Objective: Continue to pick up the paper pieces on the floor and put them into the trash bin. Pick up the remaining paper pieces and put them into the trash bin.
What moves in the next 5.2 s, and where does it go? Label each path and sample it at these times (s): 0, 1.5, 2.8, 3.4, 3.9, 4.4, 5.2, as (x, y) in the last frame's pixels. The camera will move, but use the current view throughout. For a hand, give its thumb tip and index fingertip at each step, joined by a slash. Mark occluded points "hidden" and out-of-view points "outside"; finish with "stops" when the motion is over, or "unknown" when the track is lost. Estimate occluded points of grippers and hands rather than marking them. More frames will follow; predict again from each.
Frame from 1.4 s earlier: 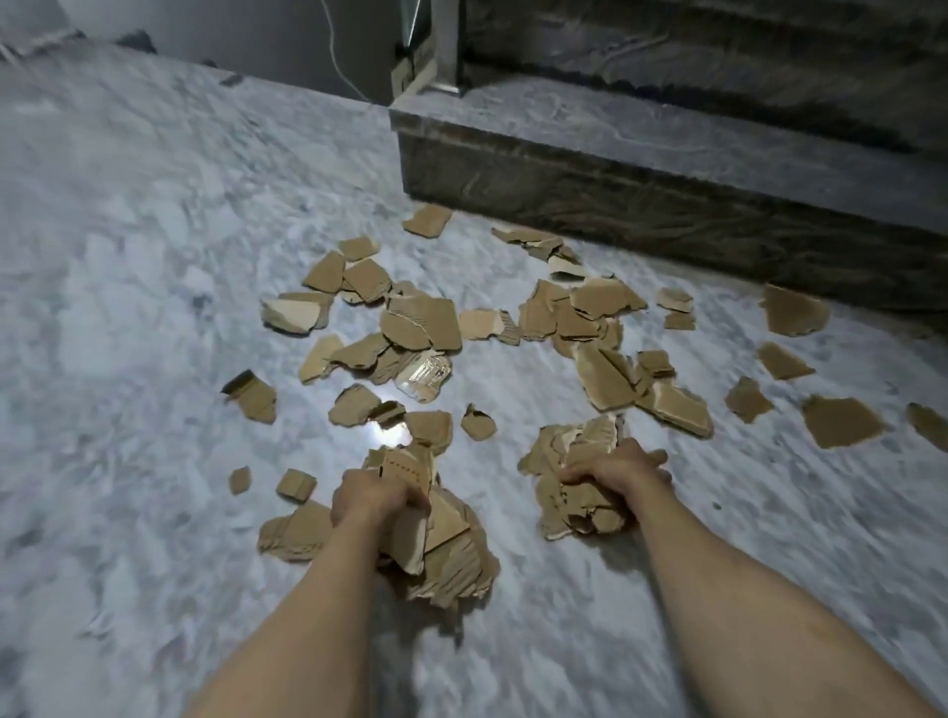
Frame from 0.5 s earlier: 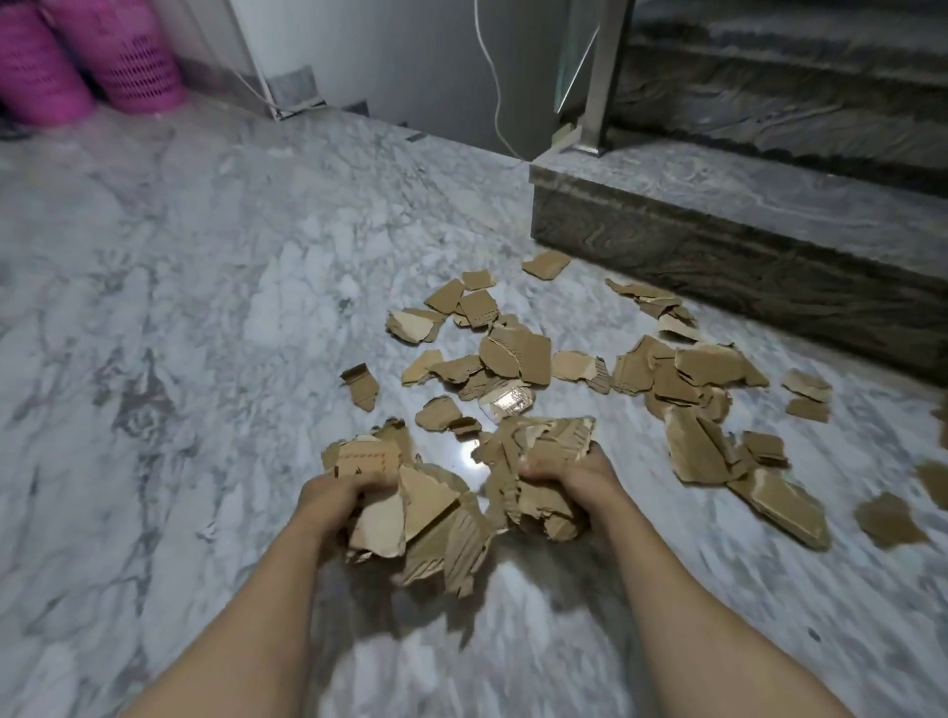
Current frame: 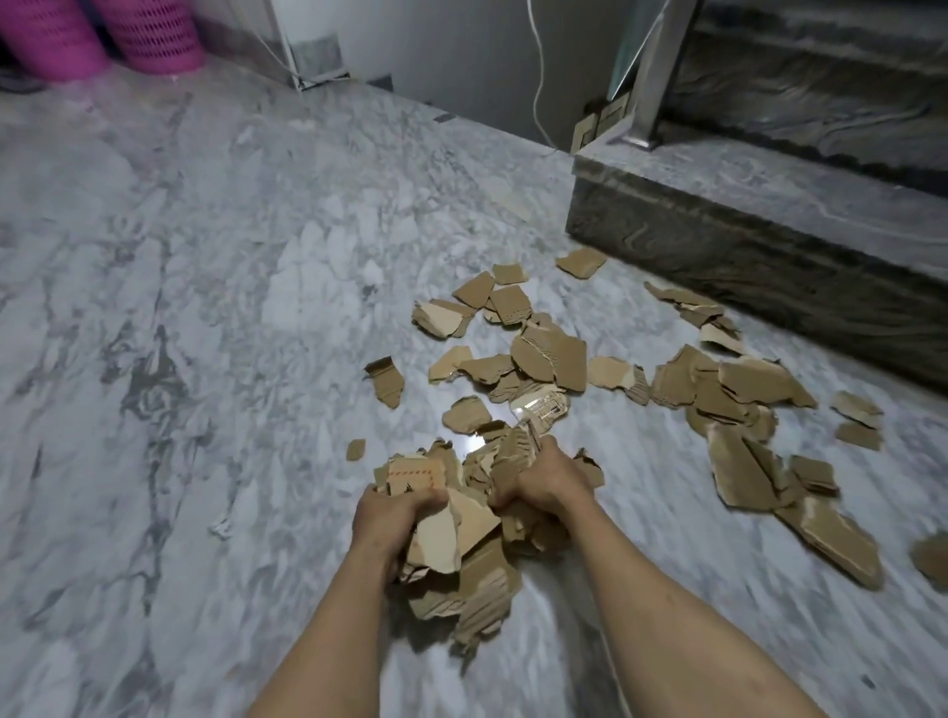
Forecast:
left hand: (453, 500)/(417, 491) outside unknown
right hand: (485, 502)/(537, 454) outside unknown

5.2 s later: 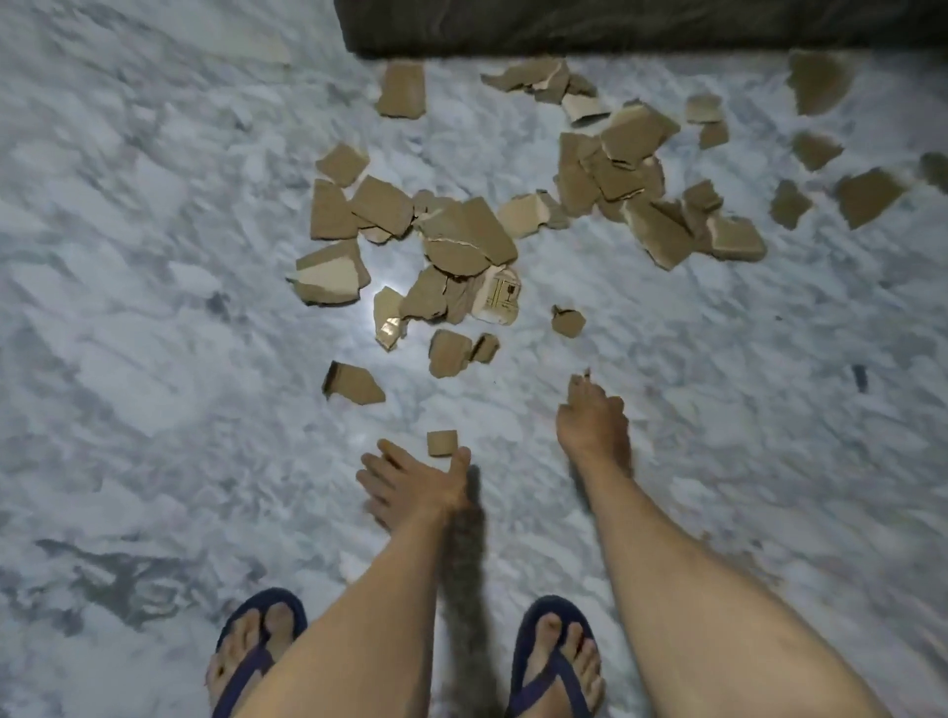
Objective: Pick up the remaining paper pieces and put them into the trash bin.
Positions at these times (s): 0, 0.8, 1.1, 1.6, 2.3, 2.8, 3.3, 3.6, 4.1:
cardboard scrap bundle with pointed piece: (354, 383) (354, 383) (354, 383) (359, 384) (402, 355) (395, 327) (391, 298) (433, 292) (442, 305)
cardboard scrap bundle with printed piece: (496, 295) (496, 295) (496, 295) (460, 346) (426, 364) (440, 356) (495, 291) (485, 299) (563, 316)
left hand: (459, 441)/(374, 446) (411, 430)/(418, 425) (341, 385)/(321, 341) (348, 384)/(338, 392) (412, 334)/(367, 310) (392, 329)/(384, 324) (387, 290)/(376, 298) (434, 298)/(418, 289) (447, 311)/(430, 313)
right hand: (571, 401)/(586, 386) (497, 359)/(495, 359) (466, 345)/(484, 326) (466, 349)/(471, 343) (426, 343)/(463, 325) (430, 373)/(449, 359) (478, 311)/(515, 278) (474, 325)/(497, 293) (547, 332)/(584, 313)

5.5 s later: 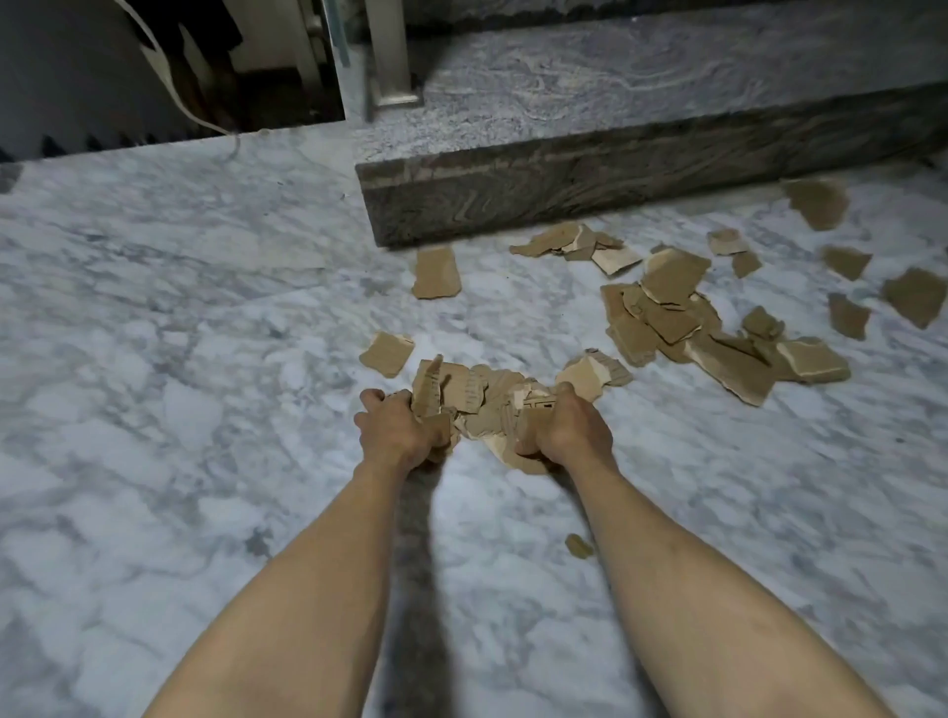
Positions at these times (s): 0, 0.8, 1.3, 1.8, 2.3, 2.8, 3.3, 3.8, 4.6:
cardboard scrap bundle with pointed piece: (434, 407) (475, 391) (442, 401) (390, 375) (419, 385) (424, 361) (429, 361) (438, 362) (457, 404)
cardboard scrap bundle with printed piece: (529, 422) (557, 370) (514, 392) (470, 397) (505, 398) (568, 387) (565, 383) (566, 530) (548, 447)
left hand: (445, 431)/(421, 418) (494, 422)/(459, 383) (463, 410)/(433, 370) (403, 395)/(390, 373) (435, 410)/(406, 376) (450, 376)/(421, 355) (441, 375)/(411, 352) (448, 378)/(426, 350) (481, 408)/(444, 386)
right hand: (521, 450)/(558, 402) (564, 392)/(563, 377) (511, 417)/(513, 349) (475, 429)/(492, 367) (493, 424)/(514, 380) (564, 415)/(600, 371) (559, 410)/(581, 379) (587, 569)/(571, 504) (560, 478)/(564, 446)

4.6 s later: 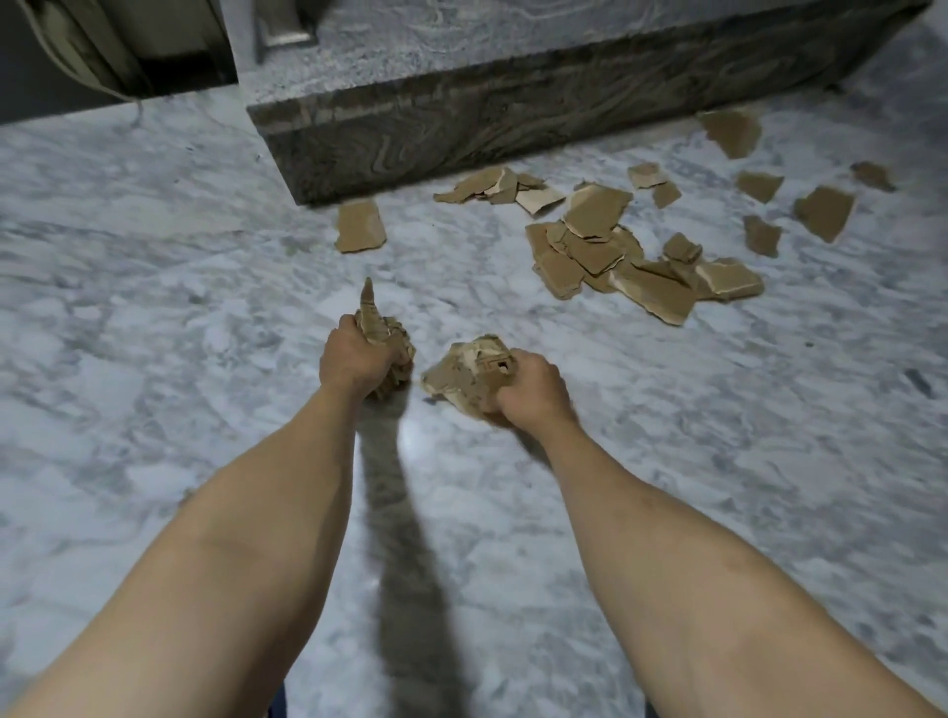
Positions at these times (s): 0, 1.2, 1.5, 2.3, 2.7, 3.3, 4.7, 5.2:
cardboard scrap bundle with pointed piece: (384, 348) (381, 352) (368, 326) (382, 221) (387, 221) (468, 189) (541, 199) (540, 251)
cardboard scrap bundle with printed piece: (474, 378) (463, 362) (451, 295) (484, 156) (459, 190) (557, 123) (672, 158) (602, 257)
left hand: (407, 348)/(371, 332) (404, 357)/(377, 338) (389, 324)/(370, 317) (400, 204)/(358, 217) (406, 210)/(365, 220) (499, 180)/(449, 185) (561, 203)/(546, 194) (567, 263)/(549, 259)
right hand: (486, 405)/(490, 376) (467, 394)/(478, 368) (443, 322)/(457, 288) (479, 171)/(496, 167) (478, 187)/(485, 178) (538, 142)/(550, 136) (653, 179)/(669, 173) (609, 285)/(621, 223)

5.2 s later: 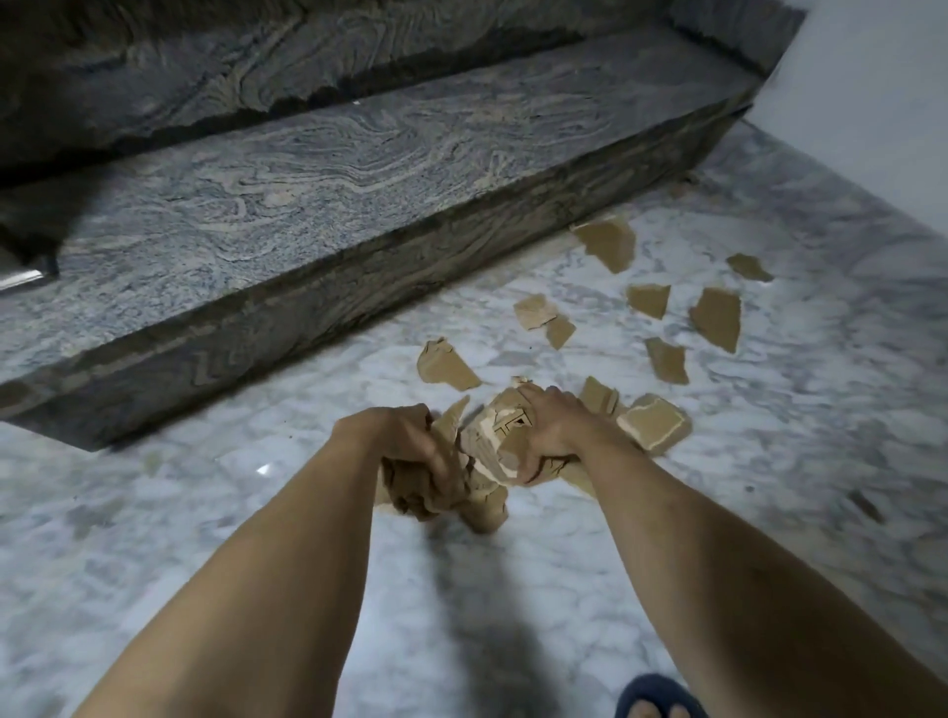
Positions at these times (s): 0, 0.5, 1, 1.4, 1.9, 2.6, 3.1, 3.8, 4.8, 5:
cardboard scrap bundle with pointed piece: (427, 471) (406, 438) (471, 474) (478, 468) (470, 450) (427, 375) (449, 383) (473, 445) (554, 334) (564, 339)
cardboard scrap bundle with printed piece: (507, 437) (566, 380) (567, 410) (549, 421) (532, 422) (578, 374) (514, 392) (601, 427) (680, 340) (649, 351)
left hand: (460, 497)/(443, 462) (442, 453)/(430, 443) (491, 494)/(457, 430) (490, 482)/(448, 421) (490, 470)/(449, 423) (465, 387)/(432, 359) (468, 400)/(444, 355) (499, 463)/(458, 414) (595, 333)/(523, 297) (600, 341)/(548, 325)
right hand: (521, 480)/(519, 385) (540, 383)/(555, 357) (571, 441)/(582, 417) (566, 454)/(578, 396) (506, 425)/(546, 380) (562, 376)/(565, 357) (507, 416)/(531, 358) (579, 441)/(621, 411) (658, 343)/(670, 341) (636, 367)/(687, 353)

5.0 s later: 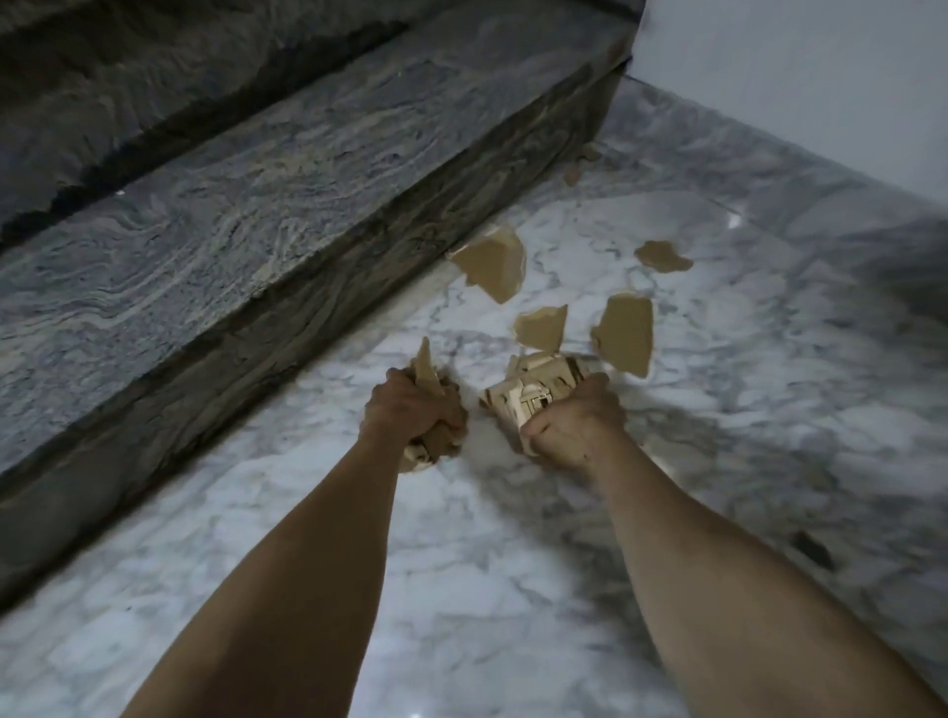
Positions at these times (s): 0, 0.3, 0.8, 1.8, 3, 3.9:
cardboard scrap bundle with pointed piece: (431, 415) (449, 406) (457, 393) (490, 266) (488, 262) (483, 268)
cardboard scrap bundle with printed piece: (539, 403) (541, 387) (604, 330) (520, 341) (448, 356) (531, 319)
left hand: (469, 412)/(417, 397) (474, 420)/(433, 373) (473, 396)/(470, 363) (510, 289)/(483, 265) (493, 279)/(449, 220) (497, 280)/(451, 227)
right hand: (520, 432)/(589, 390) (521, 416)/(564, 379) (579, 345)/(663, 323) (535, 366)/(549, 311) (461, 372)/(466, 312) (521, 340)/(532, 317)

